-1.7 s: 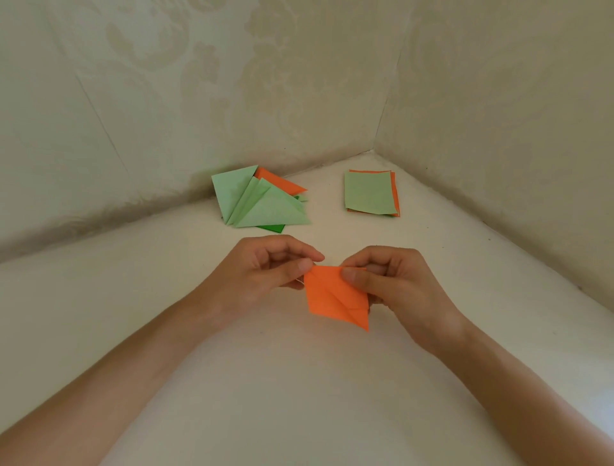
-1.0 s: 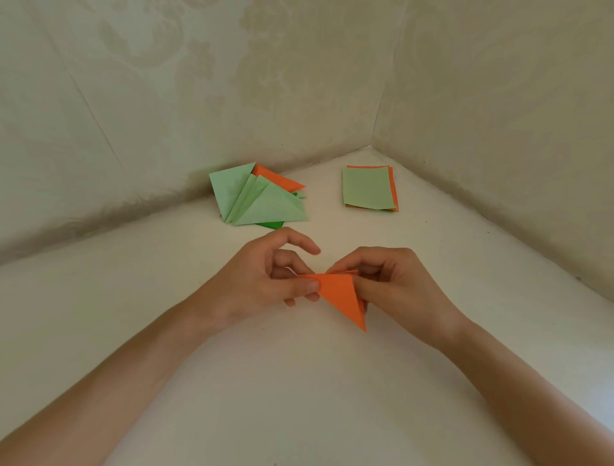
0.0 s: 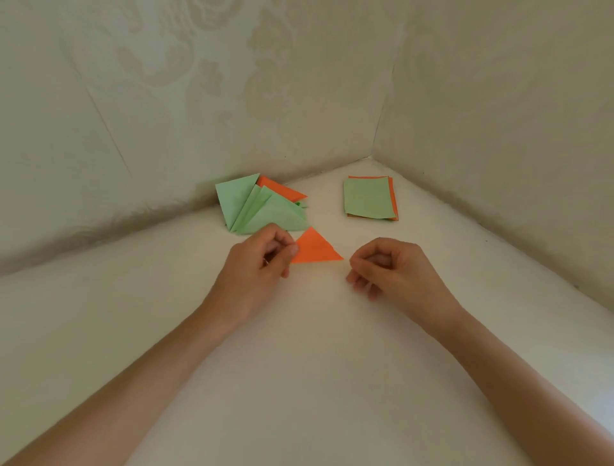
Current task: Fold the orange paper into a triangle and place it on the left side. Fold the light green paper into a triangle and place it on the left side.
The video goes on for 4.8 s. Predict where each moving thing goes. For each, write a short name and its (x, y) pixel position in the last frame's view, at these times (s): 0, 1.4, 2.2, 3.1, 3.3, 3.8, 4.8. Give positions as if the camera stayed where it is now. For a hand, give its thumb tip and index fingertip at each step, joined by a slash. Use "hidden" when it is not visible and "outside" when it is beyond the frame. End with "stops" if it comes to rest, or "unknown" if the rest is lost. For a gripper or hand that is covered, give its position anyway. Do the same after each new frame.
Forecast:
light green paper: (367, 198) (335, 298) (342, 291) (331, 286) (333, 293) (338, 299) (335, 301)
left hand: (296, 247)/(294, 255) (353, 314)/(344, 288) (343, 294)/(326, 304) (341, 284)/(344, 256) (345, 282)/(350, 258) (345, 286)/(357, 265) (341, 283)/(355, 269)
right hand: (351, 261)/(351, 266) (358, 312)/(342, 307) (352, 290)/(369, 297) (358, 282)/(369, 280) (367, 282)/(376, 277) (367, 280)/(371, 256) (363, 280)/(377, 289)

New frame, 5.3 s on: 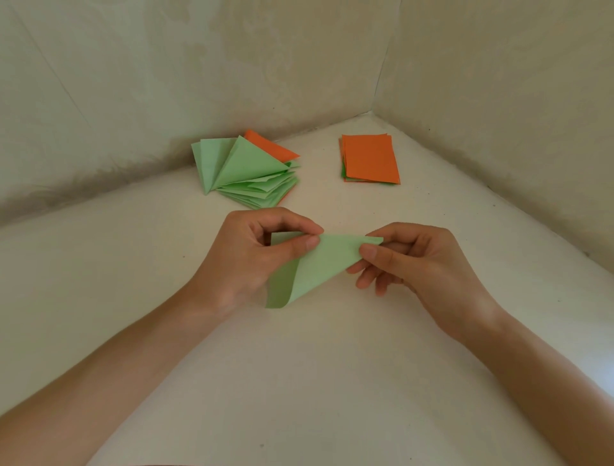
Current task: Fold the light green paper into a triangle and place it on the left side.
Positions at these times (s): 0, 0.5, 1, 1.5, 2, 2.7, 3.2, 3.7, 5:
light green paper: (313, 263) (312, 265) (309, 267) (315, 276) (327, 275) (329, 269) (304, 277) (310, 249) (322, 247)
left hand: (321, 241)/(324, 232) (319, 243)/(324, 231) (316, 246)/(322, 232) (317, 256)/(322, 253) (295, 276)/(325, 272) (262, 296)/(334, 272) (212, 319)/(273, 306) (303, 306)/(313, 285) (331, 227)/(331, 210)
right hand: (363, 249)/(353, 250) (369, 238)/(355, 254) (366, 236)/(358, 258) (358, 254)/(371, 268) (386, 252)/(365, 244) (396, 270)/(349, 274) (393, 270)/(348, 272) (375, 278)/(339, 275) (350, 229)/(343, 208)

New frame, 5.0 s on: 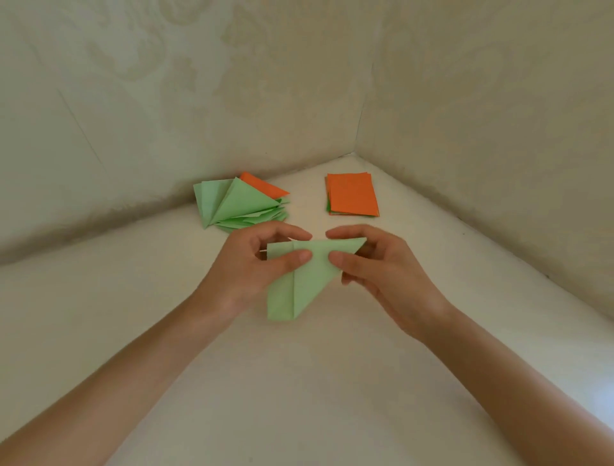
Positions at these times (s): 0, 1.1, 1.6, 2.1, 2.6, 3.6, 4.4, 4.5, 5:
light green paper: (306, 273) (307, 278) (302, 278) (306, 292) (299, 272) (294, 277) (308, 303) (307, 302) (301, 308)
left hand: (313, 255)/(313, 241) (307, 260)/(319, 244) (312, 260)/(320, 247) (304, 276)/(319, 267) (311, 320)/(326, 289) (273, 289)/(258, 300) (293, 290)/(264, 260) (295, 290)/(267, 270) (286, 290)/(285, 292)
right hand: (330, 257)/(324, 239) (346, 255)/(342, 270) (352, 250)/(351, 263) (337, 274)/(342, 279) (335, 274)/(342, 278) (320, 305)/(297, 298) (295, 263)/(291, 253) (295, 266)/(292, 262) (309, 272)/(304, 270)

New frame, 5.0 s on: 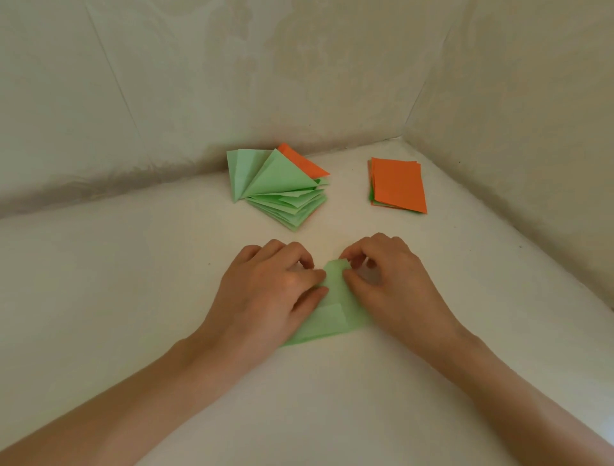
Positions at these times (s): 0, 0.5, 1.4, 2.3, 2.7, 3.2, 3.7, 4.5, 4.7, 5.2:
light green paper: (335, 307) (334, 312) (336, 311) (337, 301) (345, 318) (359, 309) (370, 292) (369, 334) (374, 336) (342, 297)
left hand: (323, 286)/(318, 286) (325, 289)/(319, 276) (324, 289)/(320, 266) (341, 315)/(311, 271) (338, 272)/(336, 248) (318, 271)/(322, 269) (313, 264)/(326, 262) (340, 295)/(338, 287) (345, 295)/(342, 301) (310, 253)/(316, 264)
right hand: (347, 268)/(342, 265) (350, 272)/(343, 271) (370, 295)/(350, 271) (369, 280)/(363, 277) (338, 281)/(336, 274) (346, 286)/(354, 252) (372, 274)/(361, 266) (347, 291)/(340, 297) (346, 291)/(342, 300) (365, 274)/(348, 281)

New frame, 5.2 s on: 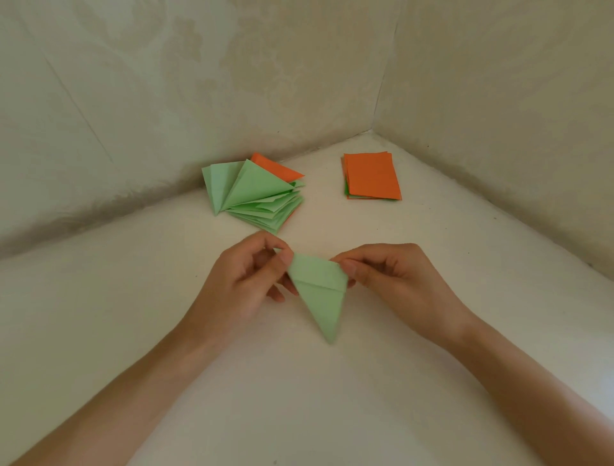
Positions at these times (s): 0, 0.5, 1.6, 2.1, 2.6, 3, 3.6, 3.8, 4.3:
light green paper: (322, 289) (319, 299) (349, 287) (335, 304) (345, 300) (340, 296) (338, 292) (329, 290) (339, 291)
left hand: (288, 252)/(294, 261) (305, 264)/(301, 261) (316, 282)/(316, 248) (313, 265)/(303, 253) (301, 251)/(312, 289) (319, 283)/(304, 259) (304, 264)/(297, 249) (295, 262)/(300, 256) (301, 267)/(295, 254)
right hand: (342, 264)/(326, 273) (321, 273)/(319, 275) (356, 239)/(360, 273) (344, 258)/(326, 270) (346, 272)/(346, 280) (346, 255)/(343, 267) (345, 257)/(339, 257) (349, 261)/(339, 252) (341, 265)/(336, 262)

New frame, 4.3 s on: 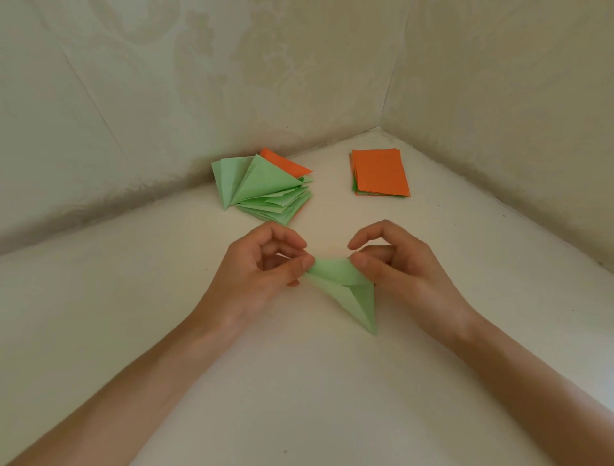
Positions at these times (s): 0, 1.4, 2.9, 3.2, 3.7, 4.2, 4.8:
light green paper: (348, 285) (327, 293) (304, 311) (306, 305) (291, 294) (317, 181) (257, 198)
left hand: (311, 261)/(305, 248) (295, 272)/(305, 275) (261, 304)/(280, 283) (259, 303)/(281, 284) (295, 281)/(289, 254) (262, 232)/(268, 222) (258, 235)/(268, 216)
right hand: (351, 259)/(345, 256) (359, 284)/(322, 278) (368, 301)/(315, 284) (356, 267)/(317, 255) (309, 280)/(315, 251) (341, 190)/(334, 186) (307, 213)/(280, 217)

